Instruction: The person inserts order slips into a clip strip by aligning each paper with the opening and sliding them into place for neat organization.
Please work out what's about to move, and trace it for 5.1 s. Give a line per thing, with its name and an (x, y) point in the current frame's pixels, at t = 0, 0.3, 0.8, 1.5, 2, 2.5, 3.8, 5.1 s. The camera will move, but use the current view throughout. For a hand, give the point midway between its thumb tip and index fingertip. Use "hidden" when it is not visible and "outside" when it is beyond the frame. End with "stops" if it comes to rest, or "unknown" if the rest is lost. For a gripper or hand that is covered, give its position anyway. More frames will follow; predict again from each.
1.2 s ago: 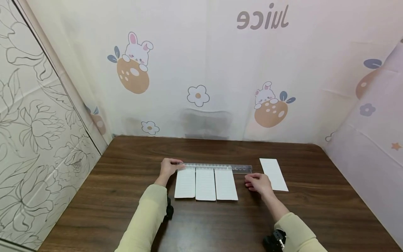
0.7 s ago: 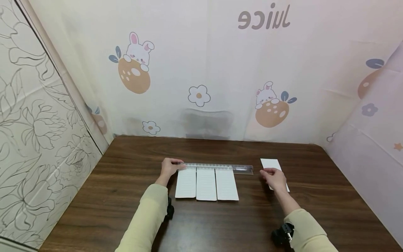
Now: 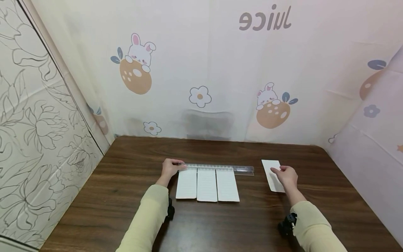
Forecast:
white paper order slip: (274, 176) (274, 176) (274, 175) (274, 176) (274, 176) (276, 176) (271, 179) (262, 187)
right hand: (284, 170) (286, 170) (284, 172) (283, 175) (285, 174) (286, 174) (287, 174) (274, 180)

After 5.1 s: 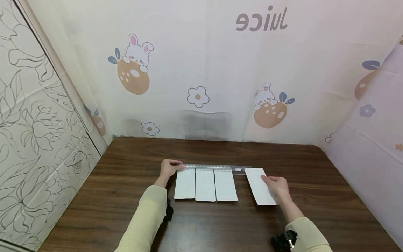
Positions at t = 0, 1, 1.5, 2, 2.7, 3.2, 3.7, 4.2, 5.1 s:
white paper order slip: (260, 186) (256, 187) (252, 185) (250, 184) (248, 183) stops
right hand: (271, 179) (265, 182) (263, 181) (261, 180) (259, 179) (258, 179) (258, 179) (259, 179) (266, 171)

